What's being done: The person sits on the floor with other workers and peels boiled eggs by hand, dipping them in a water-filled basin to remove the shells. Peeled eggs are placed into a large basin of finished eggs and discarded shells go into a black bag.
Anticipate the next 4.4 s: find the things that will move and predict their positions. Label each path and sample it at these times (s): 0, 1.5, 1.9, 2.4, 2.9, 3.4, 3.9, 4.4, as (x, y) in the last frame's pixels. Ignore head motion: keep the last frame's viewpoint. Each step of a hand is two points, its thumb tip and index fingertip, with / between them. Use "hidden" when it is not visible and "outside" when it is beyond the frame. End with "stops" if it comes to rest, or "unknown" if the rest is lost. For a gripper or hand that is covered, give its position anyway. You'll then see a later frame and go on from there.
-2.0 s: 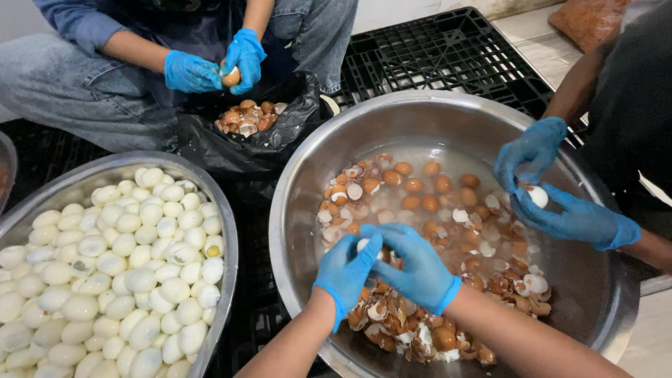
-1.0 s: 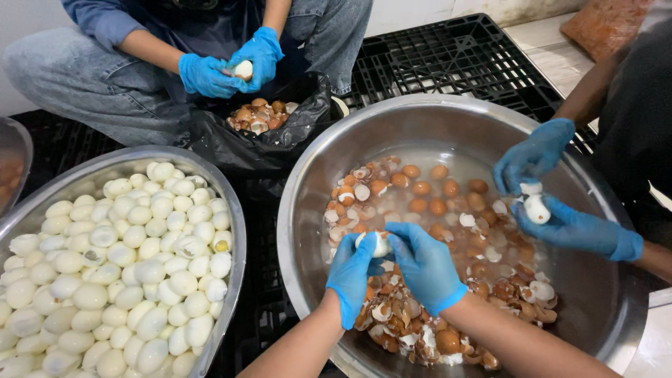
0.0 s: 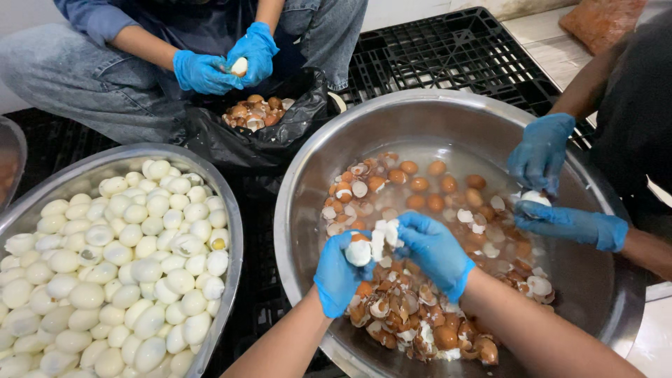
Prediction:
partly peeled boiled egg: (358, 252) (356, 267) (353, 263) (352, 259) (394, 242) (381, 256) (173, 238) hidden
left hand: (348, 235)/(365, 235) (353, 243)/(364, 250) (350, 235)/(367, 251) (340, 226)/(367, 233) (357, 243)/(359, 251) (394, 268)/(385, 251) (144, 230)/(166, 221) (273, 210)/(254, 194)
right hand: (399, 232)/(392, 230) (418, 219)/(411, 222) (429, 182)/(408, 186) (375, 229)/(356, 238) (384, 218)/(367, 236) (383, 219)/(356, 259) (382, 222)/(381, 210) (384, 243)/(376, 218)

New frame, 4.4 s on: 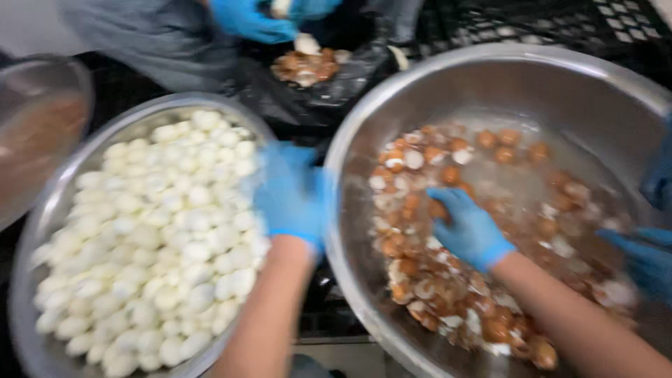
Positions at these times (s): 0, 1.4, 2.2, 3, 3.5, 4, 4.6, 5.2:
brown boiled egg: (439, 210) (441, 239) (427, 222) (427, 227) (432, 230) (432, 233) (412, 223) (434, 229)
left hand: (325, 174)/(306, 154) (458, 249)/(440, 216) (437, 243)/(428, 203) (441, 239)/(431, 202) (446, 246)/(430, 204) (449, 248)/(435, 203) (414, 229)/(422, 200) (444, 243)/(431, 197)
right hand: (439, 220)/(433, 192) (451, 228)/(447, 244) (446, 222)/(436, 216) (442, 223)/(434, 218) (447, 221)/(444, 226) (447, 222)/(444, 228) (485, 210)/(454, 243) (451, 222)/(442, 219)

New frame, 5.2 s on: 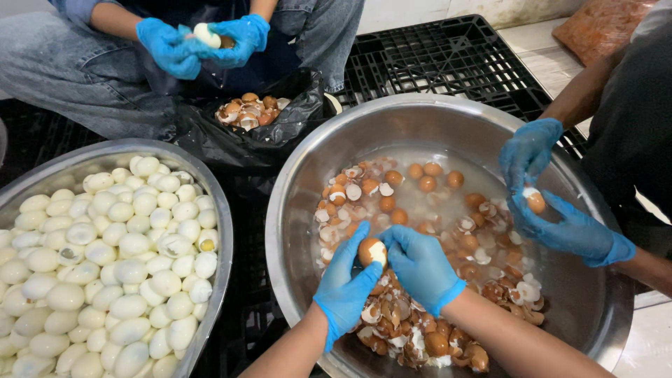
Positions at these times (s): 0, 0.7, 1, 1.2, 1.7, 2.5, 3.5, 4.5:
left hand: (380, 265)/(366, 225) (379, 263)/(365, 227) (376, 265)/(360, 234) (382, 265)/(369, 228) (379, 262)/(372, 228) (369, 274)/(355, 230) (344, 246)/(356, 248) (377, 257)/(375, 249)
right hand: (386, 245)/(379, 244) (385, 241)/(374, 234) (381, 252)/(370, 236) (382, 246)/(371, 241) (383, 242)/(374, 248) (375, 245)/(369, 246) (377, 243)/(370, 249) (369, 251)/(368, 244)

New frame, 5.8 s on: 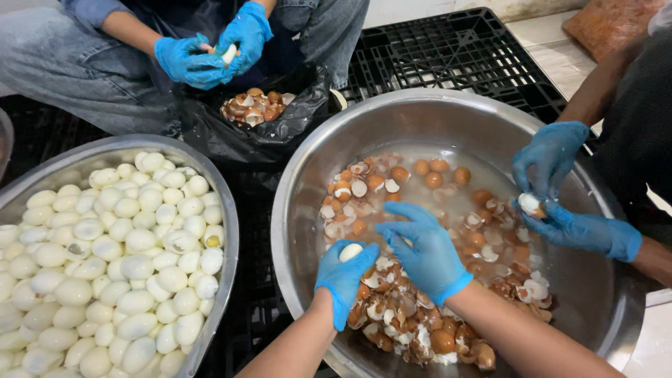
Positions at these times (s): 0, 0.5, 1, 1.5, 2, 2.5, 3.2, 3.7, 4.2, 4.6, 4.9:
brown boiled egg: (351, 254) (378, 261) (308, 256) hidden hidden hidden hidden hidden hidden hidden hidden
brown boiled egg: (405, 213) (405, 213) (405, 213) (405, 214) (374, 229) (347, 258) (376, 255) (370, 246) (372, 249) (371, 242) (372, 248)
left hand: (371, 248)/(363, 250) (400, 279)/(356, 221) (395, 324)/(372, 275) (390, 331)/(367, 286) (314, 235)/(315, 218) (322, 236)/(335, 221) (387, 271)/(376, 254) (377, 258)/(374, 239) (378, 256)/(376, 243) (370, 251)/(373, 230) (370, 248)/(376, 237)
right hand: (389, 240)/(382, 228) (383, 257)/(366, 255) (317, 246)/(308, 238) (395, 213)/(389, 190) (365, 239)/(372, 224) (349, 243)/(336, 269) (386, 259)/(388, 263) (387, 243)/(377, 229) (389, 241)/(381, 246) (385, 245)/(376, 223) (385, 242)/(383, 242)

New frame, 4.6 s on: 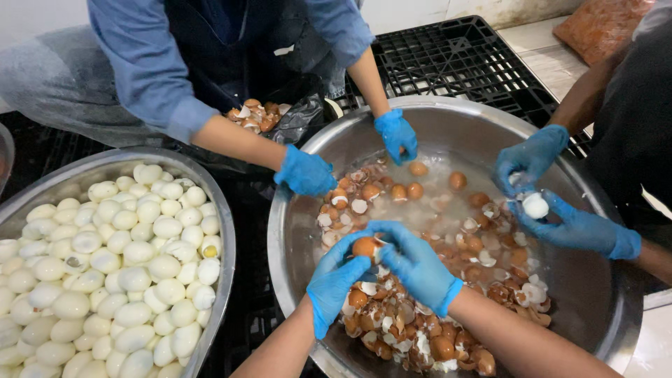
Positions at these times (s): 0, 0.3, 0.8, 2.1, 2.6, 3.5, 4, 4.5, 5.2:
left hand: (367, 257)/(370, 237) (367, 255)/(373, 243) (371, 258)/(366, 235) (368, 253)/(366, 229) (368, 257)/(372, 234) (372, 264)/(369, 232) (370, 261)/(371, 245) (366, 257)/(371, 234) (352, 245)/(359, 231)
right hand: (381, 251)/(372, 230) (382, 248)/(380, 248) (387, 240)/(377, 237) (394, 238)/(376, 227) (387, 236)/(385, 239) (383, 235)/(378, 241) (381, 232)/(379, 237) (384, 232)/(377, 241) (388, 239)/(376, 227)

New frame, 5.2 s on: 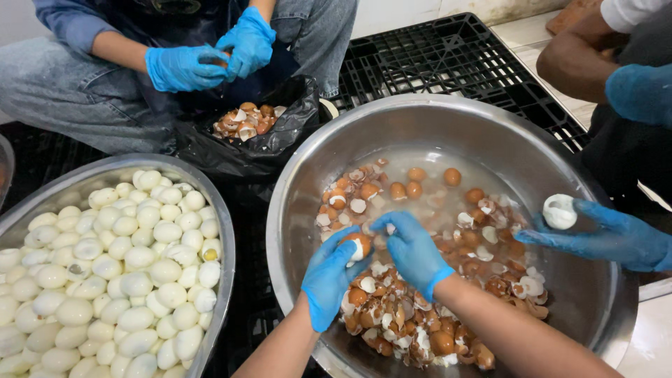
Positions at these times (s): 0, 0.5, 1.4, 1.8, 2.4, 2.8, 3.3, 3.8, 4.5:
brown boiled egg: (355, 247) (361, 252) (365, 256) (361, 252) (366, 247) (363, 247) (355, 259) (345, 247) (345, 260)
left hand: (351, 244)/(357, 230) (357, 246)/(360, 237) (357, 247)/(366, 240) (343, 243)/(359, 240) (351, 244)/(361, 238) (344, 241)/(365, 241) (352, 243)/(367, 252) (336, 236)/(363, 237) (331, 230)/(369, 244)
right hand: (386, 237)/(374, 226) (370, 242)/(366, 232) (374, 241)/(367, 239) (381, 234)/(372, 228) (379, 238)/(369, 233) (378, 235)/(368, 233) (369, 249)/(362, 247) (359, 260)/(357, 238) (362, 262)/(348, 239)

